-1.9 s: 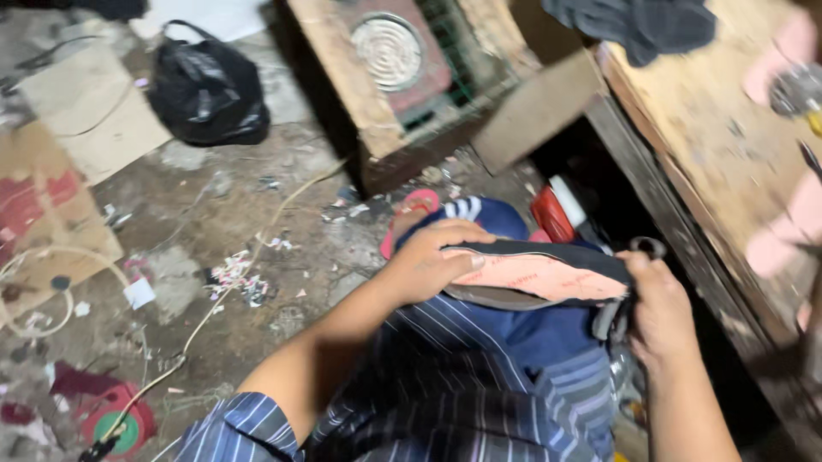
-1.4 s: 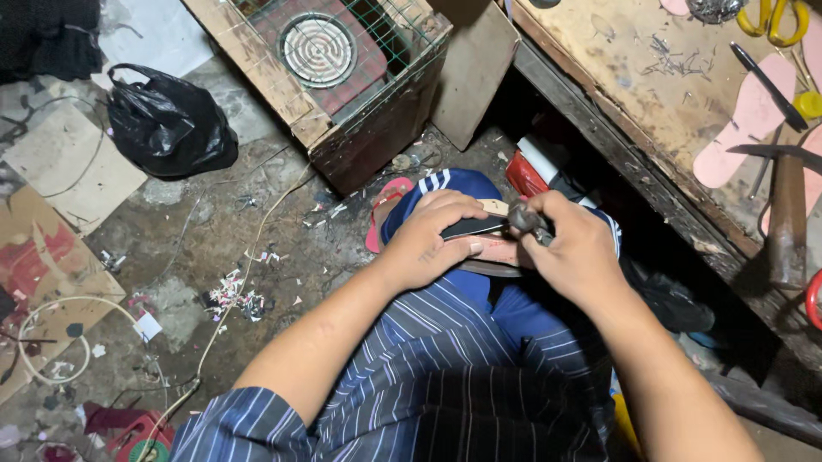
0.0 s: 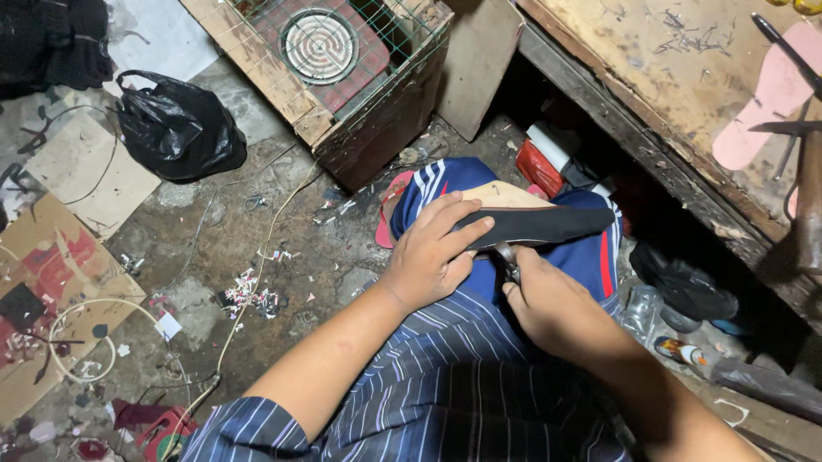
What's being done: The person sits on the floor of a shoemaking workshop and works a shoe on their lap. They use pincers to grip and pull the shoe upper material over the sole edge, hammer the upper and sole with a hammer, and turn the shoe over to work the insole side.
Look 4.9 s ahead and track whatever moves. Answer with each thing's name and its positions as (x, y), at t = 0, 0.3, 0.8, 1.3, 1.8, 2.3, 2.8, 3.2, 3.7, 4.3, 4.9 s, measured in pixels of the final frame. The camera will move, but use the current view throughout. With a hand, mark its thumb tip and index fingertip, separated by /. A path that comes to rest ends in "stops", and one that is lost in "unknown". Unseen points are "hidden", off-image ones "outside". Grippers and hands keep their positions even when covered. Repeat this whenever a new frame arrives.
black shoe on wooden last with pink insole: (520, 221) (519, 222) (524, 222) (529, 218) (529, 225) (542, 222) (540, 220) (554, 217) (557, 222) (548, 228) (521, 251)
metal pincers with gray handles: (511, 267) (507, 267) (502, 267) (538, 255) (548, 259) (580, 253) (570, 252) (575, 274) (582, 264) (581, 343) (581, 343)
wooden-handled cobbler hammer: (810, 185) (810, 185) (810, 185) (810, 185) (810, 185) (810, 185) (810, 185) (810, 185) (810, 185) (810, 185) (764, 217)
left hand: (465, 257)/(489, 222) (467, 258)/(490, 226) (466, 254)/(487, 216) (498, 238)/(510, 200) (496, 245)/(510, 203) (527, 243)/(543, 197) (522, 239)/(538, 198) (541, 230)/(549, 191) (546, 236)/(550, 201) (564, 231)/(532, 216) (552, 252)/(559, 234)
right hand: (509, 291)/(515, 262) (504, 290)/(513, 268) (500, 280)/(511, 271) (543, 275)/(547, 261) (549, 275)/(563, 273) (563, 276)/(574, 254) (562, 273)/(573, 258) (554, 285)/(533, 264) (561, 280)/(564, 267) (616, 313)/(631, 289) (707, 266)/(717, 253)

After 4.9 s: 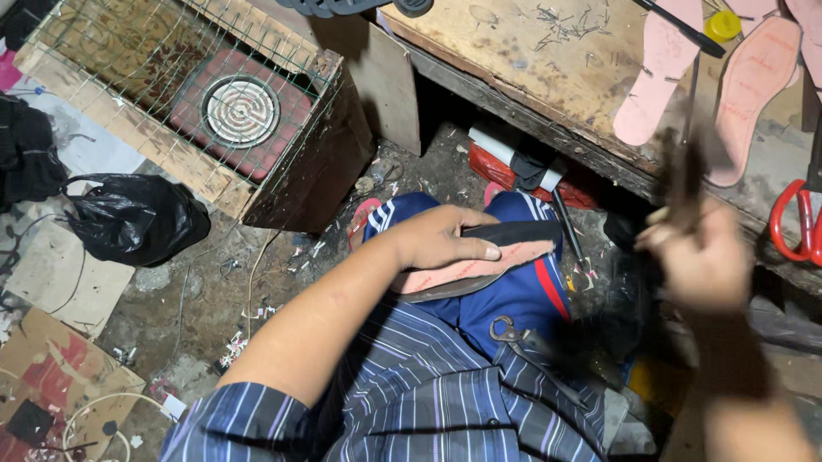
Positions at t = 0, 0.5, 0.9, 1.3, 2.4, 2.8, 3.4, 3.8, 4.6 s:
black shoe on wooden last with pink insole: (473, 262) (480, 255) (469, 252) (472, 247) (436, 235) (479, 231) (480, 237) (483, 225) (485, 223)
metal pincers with gray handles: (533, 357) (533, 357) (533, 357) (533, 357) (528, 328) (532, 281) (515, 286) (500, 270) (519, 262)
wooden-handled cobbler hammer: (683, 180) (553, 255) (527, 267) (563, 270) (743, 147) stops
left hand: (498, 258)/(508, 234) (492, 253)/(465, 228) (444, 271)/(456, 228) (449, 267)/(437, 228) (391, 251)/(376, 219) (473, 247)/(478, 205) (468, 258)/(475, 215) (484, 240)/(470, 203) (479, 246)/(463, 221)
right hand: (656, 233)/(665, 217) (551, 288)/(559, 262) (518, 296)/(526, 283) (527, 275)/(531, 291) (526, 341)/(527, 317) (527, 306)/(527, 260) (514, 301)/(527, 289) (507, 293)/(521, 284) (510, 278)/(526, 253)

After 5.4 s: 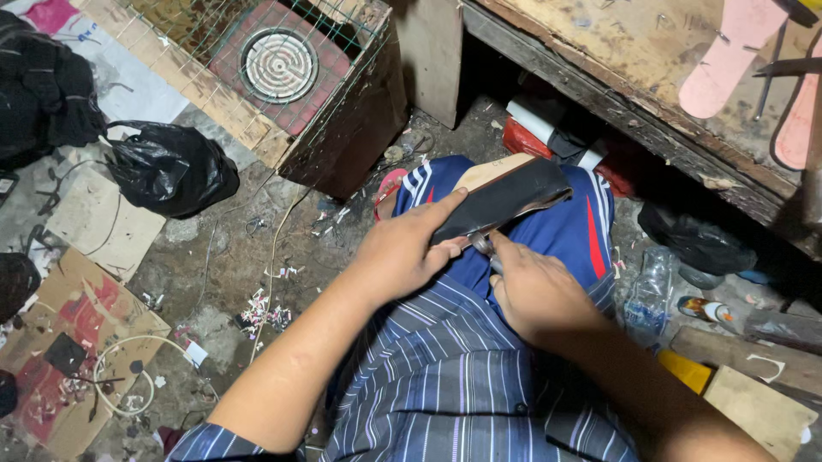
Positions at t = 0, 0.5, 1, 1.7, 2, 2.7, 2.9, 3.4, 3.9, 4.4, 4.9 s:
black shoe on wooden last with pink insole: (495, 200) (497, 201) (499, 195) (499, 197) (504, 195) (509, 196) (511, 195) (513, 193) (511, 190) (517, 191) (498, 204)
metal pincers with gray handles: (492, 257) (482, 254) (479, 255) (482, 248) (505, 239) (506, 243) (517, 233) (527, 226) (546, 257) (563, 318) (563, 318)
wooden-handled cobbler hammer: (812, 122) (812, 122) (812, 122) (812, 122) (812, 122) (812, 122) (812, 122) (812, 122) (812, 122) (812, 122) outside
left hand: (459, 249)/(463, 188) (466, 256)/(481, 201) (463, 224)/(469, 186) (470, 221)/(477, 184) (473, 228)/(496, 195) (484, 229)/(503, 188) (484, 234)/(506, 191) (493, 222)/(504, 178) (497, 219)/(498, 169) (520, 208)/(487, 162) (459, 253)/(457, 198)
right hand: (502, 282)/(503, 237) (499, 282)/(501, 257) (491, 280)/(489, 252) (504, 280)/(513, 265) (518, 265)/(523, 235) (528, 268)/(531, 261) (531, 263)/(532, 238) (543, 252)/(548, 232) (555, 271)/(559, 241) (653, 255)/(682, 218) (804, 170)/outside

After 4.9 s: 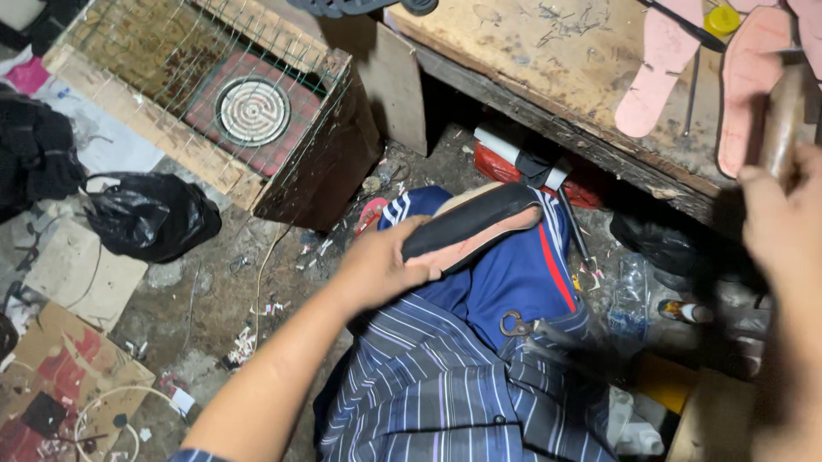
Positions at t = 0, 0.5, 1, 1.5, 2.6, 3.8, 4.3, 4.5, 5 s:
black shoe on wooden last with pink insole: (467, 227) (465, 243) (465, 242) (473, 237) (464, 215) (471, 222) (472, 217) (462, 208) (478, 216)
wooden-handled cobbler hammer: (783, 128) (560, 263) (498, 264) (472, 256) (469, 238) (513, 232) (567, 200) (700, 141) (751, 143)
left hand: (434, 277)/(429, 224) (430, 264)/(447, 234) (437, 261)/(450, 231) (441, 263)/(447, 232) (438, 260)/(424, 212) (430, 270)/(427, 216) (430, 267)/(428, 215) (426, 257)/(410, 210) (442, 265)/(450, 231)
right hand: (742, 175)/(764, 157) (553, 292)/(574, 285) (504, 288)/(531, 270) (495, 293)/(504, 260) (497, 285)/(503, 237) (535, 281)/(540, 229) (595, 240)/(604, 193) (696, 189)/(720, 137) (596, 197)/(592, 174)

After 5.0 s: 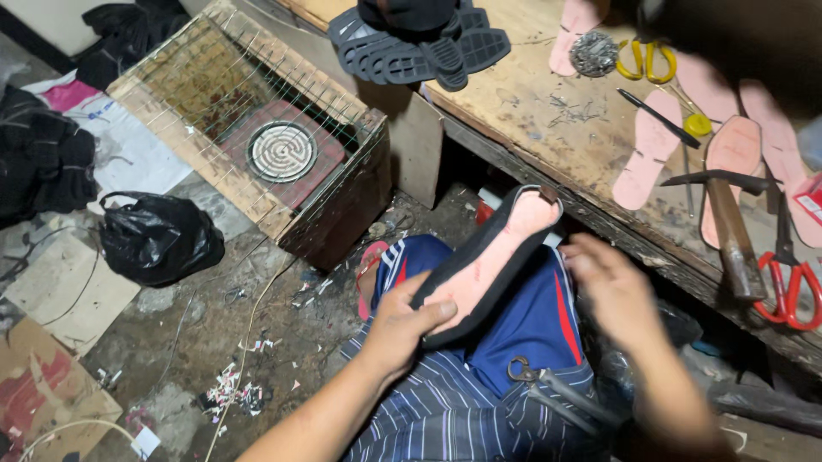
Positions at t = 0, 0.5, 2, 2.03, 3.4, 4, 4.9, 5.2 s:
black shoe on wooden last with pink insole: (487, 267) (443, 290) (471, 378) (472, 378) (444, 312) (423, 308) (420, 321) (424, 314)
metal pincers with gray handles: (555, 391) hidden hidden hidden hidden (591, 375) (460, 327) (450, 343)
left hand: (451, 310)/(459, 279) (411, 258)/(465, 267) (487, 338)/(503, 348) (487, 333)/(503, 343) (389, 196)/(433, 211) (418, 235)/(421, 225) (422, 247)/(442, 254) (428, 262)/(450, 269)
right hand: (592, 260)/(588, 240) (522, 362)/(518, 337) (467, 348)/(476, 345) (470, 347)/(477, 340) (514, 387)/(501, 367) (589, 402)/(587, 369) (452, 357)/(425, 333) (458, 324)/(411, 345)

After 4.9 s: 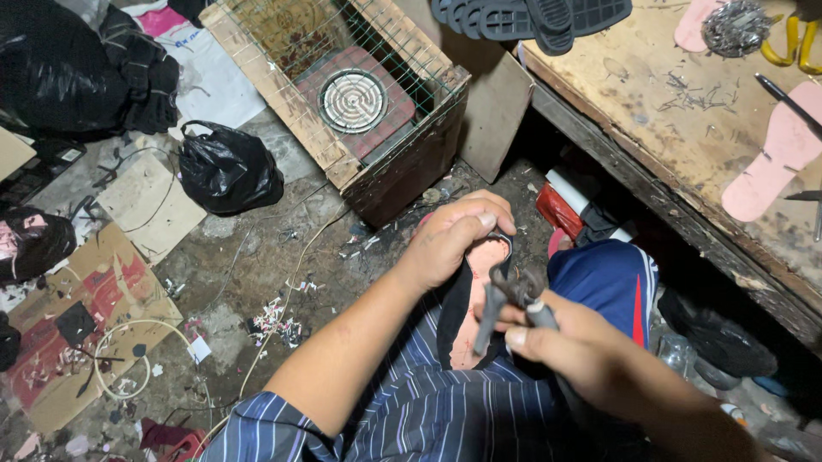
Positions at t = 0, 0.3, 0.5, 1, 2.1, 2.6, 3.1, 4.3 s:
black shoe on wooden last with pink insole: (473, 298) (479, 292) (475, 298) (485, 304) (478, 303) (469, 290) (504, 279) (335, 127)
metal pincers with gray handles: (511, 312) (502, 327) (518, 341) (531, 357) (520, 344) (635, 275) (673, 242) (694, 320)
left hand: (489, 222)/(507, 234) (495, 240)/(515, 251) (507, 254)/(525, 260) (511, 248)/(529, 243) (512, 229)/(519, 244) (453, 204)/(470, 213) (491, 314)/(496, 252) (335, 153)/(314, 139)
right hand: (500, 341)/(474, 310) (517, 310)/(462, 321) (538, 312)/(476, 322) (536, 344)/(496, 336) (505, 335)/(492, 323) (619, 255)/(603, 245) (648, 212)/(649, 226) (668, 314)/(694, 314)

